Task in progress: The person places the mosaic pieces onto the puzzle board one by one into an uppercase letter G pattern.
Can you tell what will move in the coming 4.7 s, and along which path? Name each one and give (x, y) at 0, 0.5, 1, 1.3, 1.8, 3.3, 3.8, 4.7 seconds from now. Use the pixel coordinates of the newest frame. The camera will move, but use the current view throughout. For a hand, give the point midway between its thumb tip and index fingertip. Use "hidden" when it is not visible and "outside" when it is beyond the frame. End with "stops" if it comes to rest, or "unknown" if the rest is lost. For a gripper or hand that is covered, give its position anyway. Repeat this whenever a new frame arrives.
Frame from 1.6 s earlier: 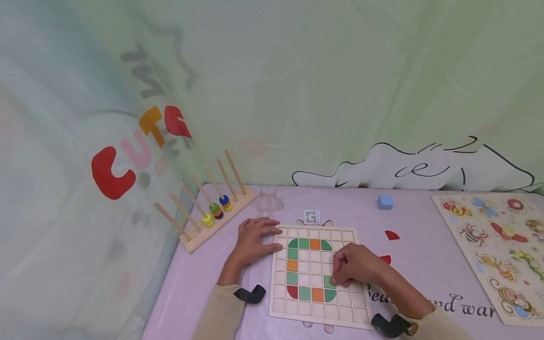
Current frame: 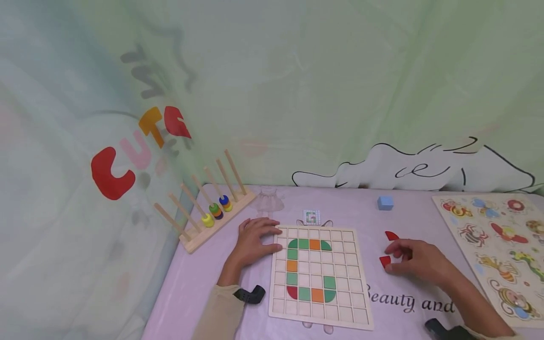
red quarter-circle mosaic piece: (385, 261) (388, 260) (392, 261) (389, 259) (381, 259) (329, 265) stops
right hand: (397, 261) (397, 264) (400, 265) (397, 264) (387, 263) (341, 264) (340, 268) (342, 269)

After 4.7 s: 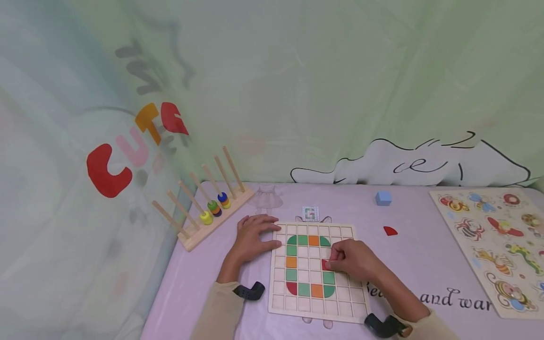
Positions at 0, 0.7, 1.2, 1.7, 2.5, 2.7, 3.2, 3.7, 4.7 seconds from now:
red quarter-circle mosaic piece: (390, 230) (390, 230) (389, 230) (390, 230) (388, 230) (383, 231) (353, 247) (320, 258) (316, 265)
right hand: (341, 264) (376, 239) (398, 233) (402, 234) (398, 234) (392, 233) (359, 242) (332, 254) (330, 261)

